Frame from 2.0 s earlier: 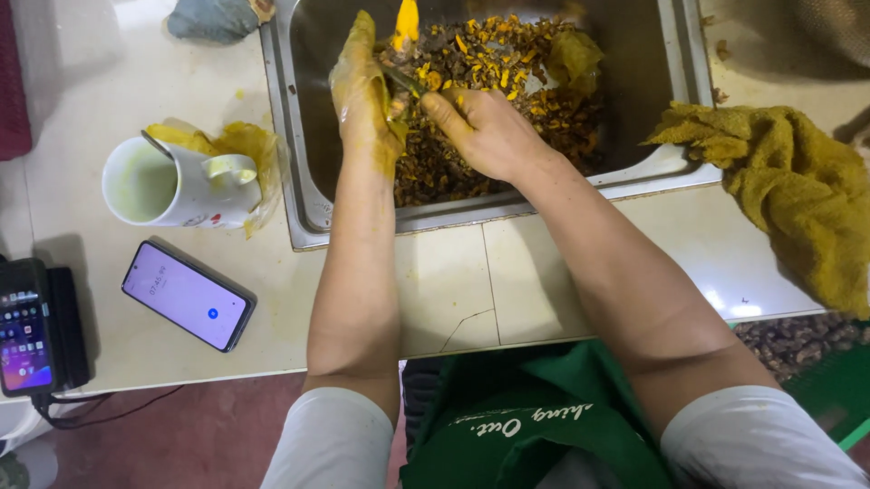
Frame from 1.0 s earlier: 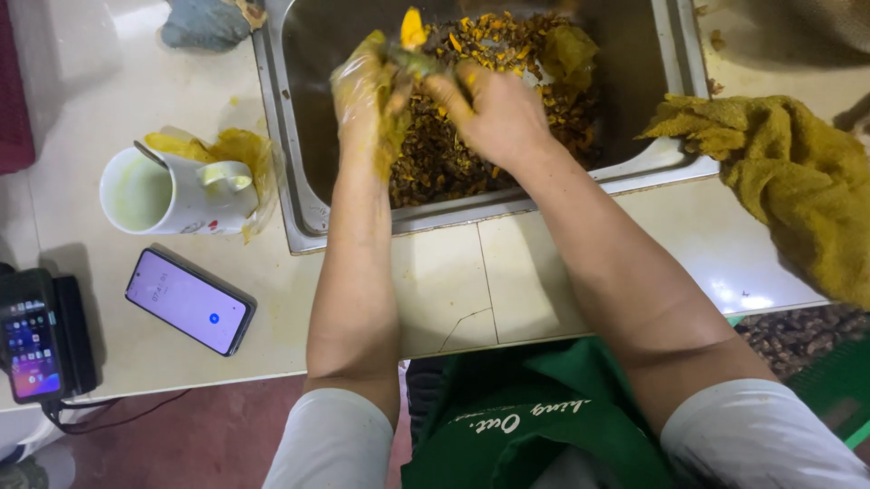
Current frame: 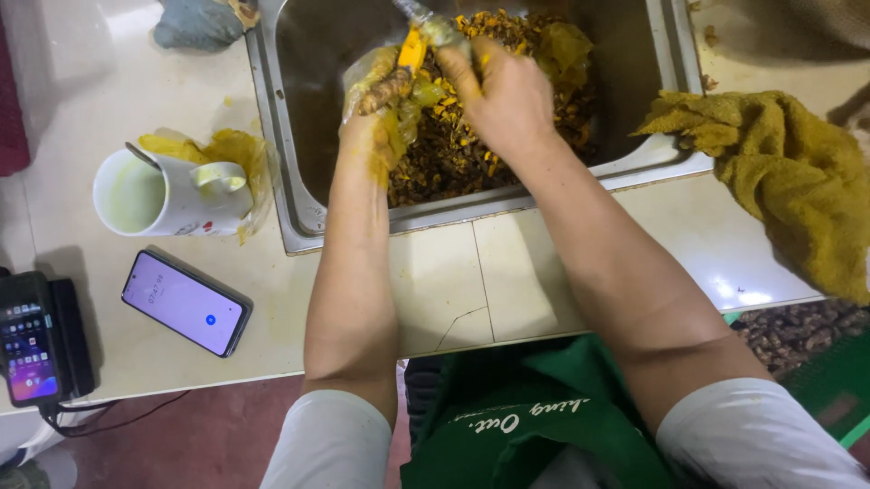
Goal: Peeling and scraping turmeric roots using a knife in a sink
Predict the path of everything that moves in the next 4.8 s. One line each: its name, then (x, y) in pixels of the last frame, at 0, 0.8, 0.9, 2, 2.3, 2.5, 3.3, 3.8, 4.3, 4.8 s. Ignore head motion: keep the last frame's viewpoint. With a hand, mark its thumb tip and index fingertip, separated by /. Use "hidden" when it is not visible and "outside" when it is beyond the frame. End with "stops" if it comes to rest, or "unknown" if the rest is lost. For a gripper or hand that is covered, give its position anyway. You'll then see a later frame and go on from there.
turmeric root: (400, 76) (415, 60) (401, 52) (370, 66) (378, 76) (386, 78) (405, 79) (423, 88) (391, 87) (410, 93)
small knife with wooden handle: (446, 37) (484, 95) (481, 90) (411, 84) (411, 98) (417, 96) (424, 82) (462, 86) (417, 97) (454, 42)
left hand: (412, 67)/(406, 58) (400, 29)/(423, 27) (386, 13)/(411, 33) (297, 18)/(353, 2) (291, 24)/outside (302, 25)/(391, 2) (310, 40)/(406, 8) (324, 41)/(413, 23) (301, 42)/(393, 7) (330, 47)/(408, 25)
right hand: (442, 51)/(467, 70) (464, 32)/(461, 57) (461, 36)/(478, 41) (414, 91)/(422, 118) (408, 103)/(428, 111) (412, 105)/(432, 104) (414, 87)/(436, 96) (441, 50)/(442, 104) (413, 105)/(427, 104) (450, 47)/(485, 81)

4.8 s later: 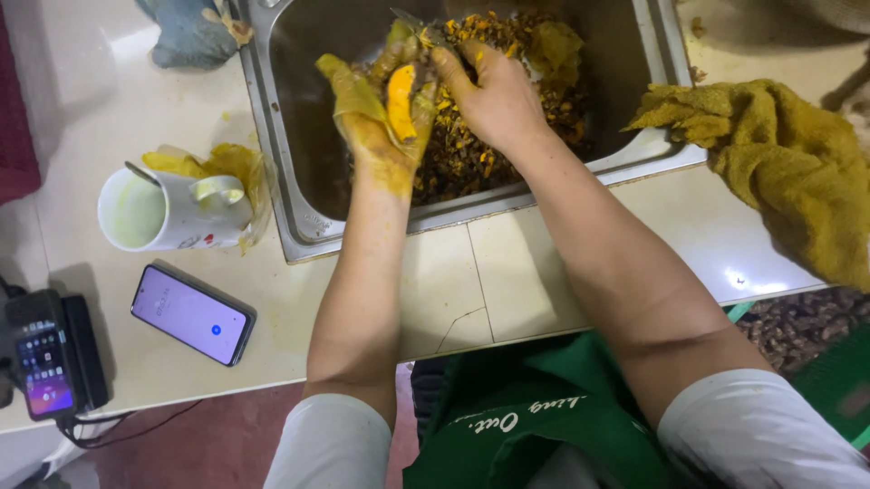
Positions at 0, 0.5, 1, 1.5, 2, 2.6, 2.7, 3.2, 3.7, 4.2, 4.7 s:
turmeric root: (401, 99) (373, 88) (401, 89) (397, 102) (411, 93) (460, 104) (444, 88) (392, 69) (429, 72) (434, 70) (440, 79)
small knife with wooden handle: (440, 48) (407, 106) (438, 62) (420, 82) (433, 73) (479, 73) (470, 80) (410, 69) (428, 62) (442, 58) (436, 52)
left hand: (320, 59)/(396, 33) (328, 48)/(351, 39) (393, 53)/(401, 49) (398, 67)/(373, 30) (385, 67)/(372, 39) (455, 71)/(441, 31) (419, 37)/(411, 15) (375, 41)/(384, 39) (414, 52)/(421, 54) (429, 62)/(430, 63) (432, 52)/(435, 49)
right hand: (436, 53)/(473, 83) (402, 119)/(420, 111) (421, 74)/(453, 59) (412, 88)/(440, 93) (421, 81)/(441, 75) (473, 10)/(456, 76) (458, 18)/(461, 83) (415, 77)/(427, 17) (426, 72)/(444, 39) (438, 64)/(455, 47) (433, 57)/(438, 48)

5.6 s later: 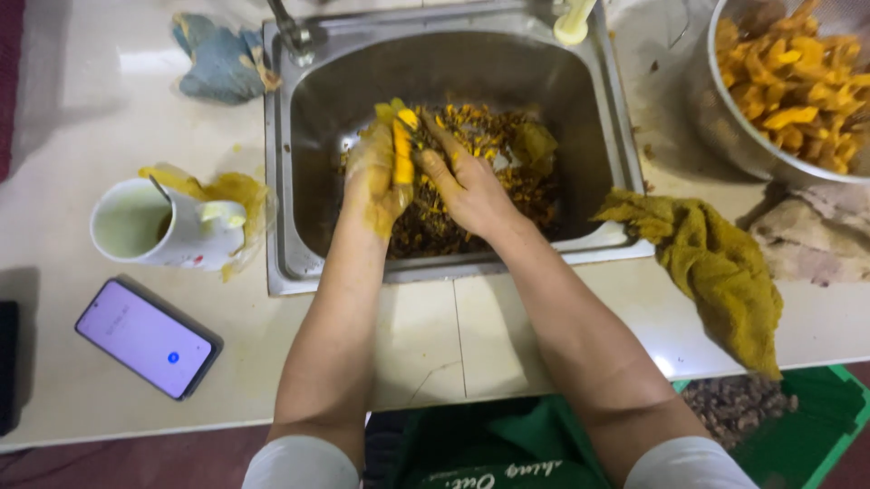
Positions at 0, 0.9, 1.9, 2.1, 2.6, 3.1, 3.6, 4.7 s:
turmeric root: (402, 147) (411, 163) (382, 142) (380, 144) (393, 150) (395, 150) (391, 138) (444, 160)
small knife with wooden handle: (427, 143) (443, 122) (423, 168) (422, 173) (428, 159) (426, 154) (419, 167) (463, 123)
left hand: (390, 103)/(402, 107) (417, 130)/(431, 145) (343, 88)/(417, 109) (342, 83)/(384, 137) (356, 96)/(395, 130) (392, 108)/(415, 111) (378, 112)/(397, 104) (439, 138)/(447, 144)
right hand: (427, 145)/(426, 115) (446, 138)/(452, 98) (416, 172)/(413, 121) (417, 179)/(410, 124) (426, 167)/(422, 123) (429, 164)/(429, 110) (420, 174)/(414, 121) (466, 128)/(467, 92)

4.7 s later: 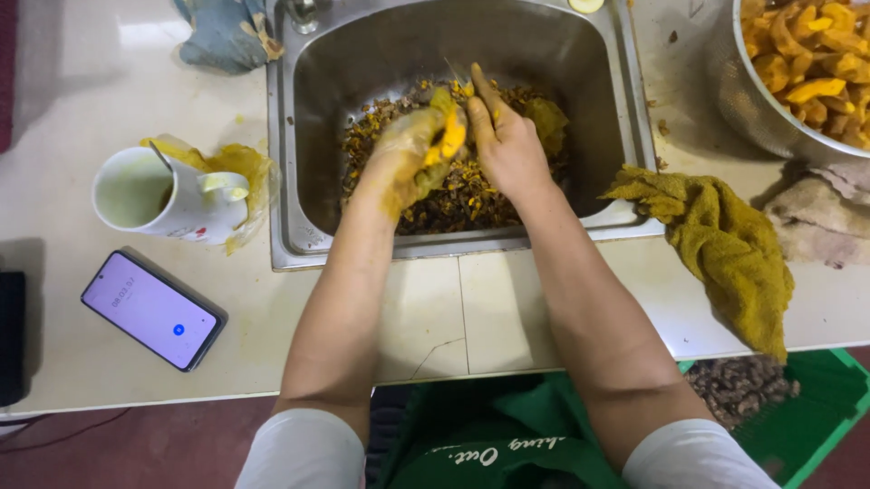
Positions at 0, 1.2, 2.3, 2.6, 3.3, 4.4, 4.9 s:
turmeric root: (450, 136) (488, 146) (407, 107) (414, 129) (348, 99) (415, 103) (419, 97)
small knife with wooden handle: (470, 96) (509, 157) (427, 124) (464, 156) (412, 144) (423, 130) (432, 121)
left hand: (445, 113)/(453, 120) (488, 142)/(480, 166) (379, 73)/(421, 84) (411, 90)/(415, 113) (308, 59)/(353, 94) (413, 75)/(430, 95) (397, 72)/(416, 92)
right hand: (473, 102)/(474, 64) (495, 92)/(473, 103) (430, 128)/(448, 85) (455, 97)/(428, 122) (412, 141)/(438, 88) (425, 138)/(432, 80) (432, 123)/(443, 76)

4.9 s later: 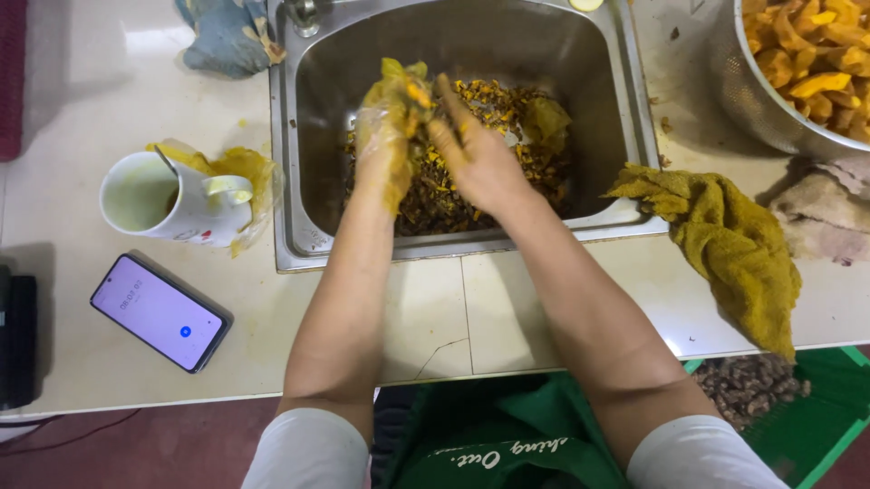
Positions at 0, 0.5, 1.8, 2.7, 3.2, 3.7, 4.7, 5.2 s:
turmeric root: (417, 96) (425, 99) (433, 106) (450, 98) (427, 116) (403, 111) (426, 104) (398, 108)
small knife with wooden handle: (431, 120) (438, 109) (447, 106) (447, 103) (459, 113) (412, 139) (441, 104) (414, 125)
left hand: (396, 71)/(415, 91) (413, 86)/(434, 96) (416, 103)/(430, 86) (425, 98)/(421, 61) (428, 75)/(433, 106) (381, 65)/(393, 105) (433, 75)/(442, 116) (392, 76)/(399, 74)
right hand: (431, 122)/(441, 74) (440, 117)/(447, 79) (448, 110)/(435, 128) (449, 109)/(444, 125) (456, 100)/(430, 90) (415, 145)/(421, 86) (447, 114)/(455, 77) (420, 138)/(434, 80)

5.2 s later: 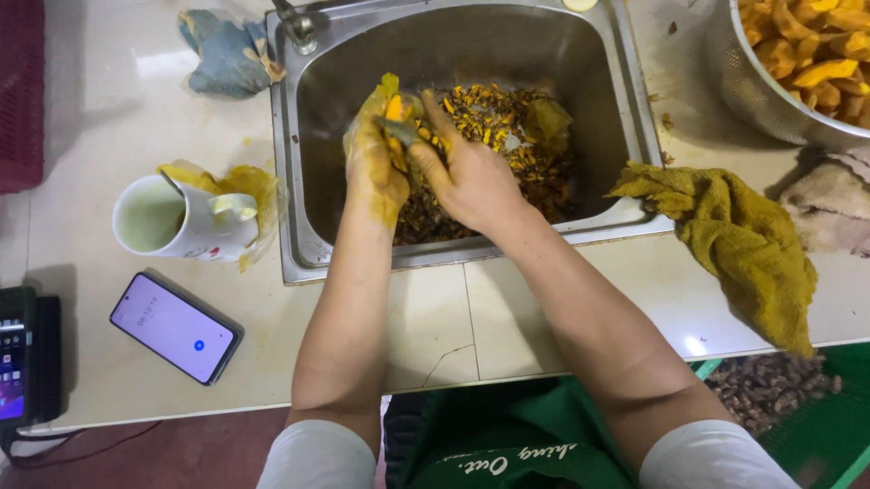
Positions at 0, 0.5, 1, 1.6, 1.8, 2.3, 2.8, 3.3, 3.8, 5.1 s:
turmeric root: (394, 120) (405, 124) (402, 122) (424, 140) (394, 128) (420, 143) (400, 133) (456, 141) (409, 128) (423, 132)
small knife with wooden handle: (411, 136) (413, 146) (409, 143) (467, 105) (411, 142) (441, 128) (420, 129) (484, 148) (430, 119) (438, 122)
left hand: (387, 88)/(394, 86) (390, 75)/(413, 87) (368, 80)/(411, 94) (403, 82)/(452, 110) (378, 84)/(389, 69) (426, 92)/(433, 108) (396, 76)/(416, 93) (457, 108)/(453, 115) (397, 89)/(387, 122) (407, 90)/(399, 138)
right hand: (416, 148)/(429, 90) (416, 153)/(423, 103) (413, 149)/(425, 90) (468, 96)/(477, 68) (414, 147)/(424, 90) (436, 131)/(447, 83) (424, 136)/(433, 88) (472, 87)/(470, 148) (435, 127)/(422, 97) (442, 131)/(433, 123)

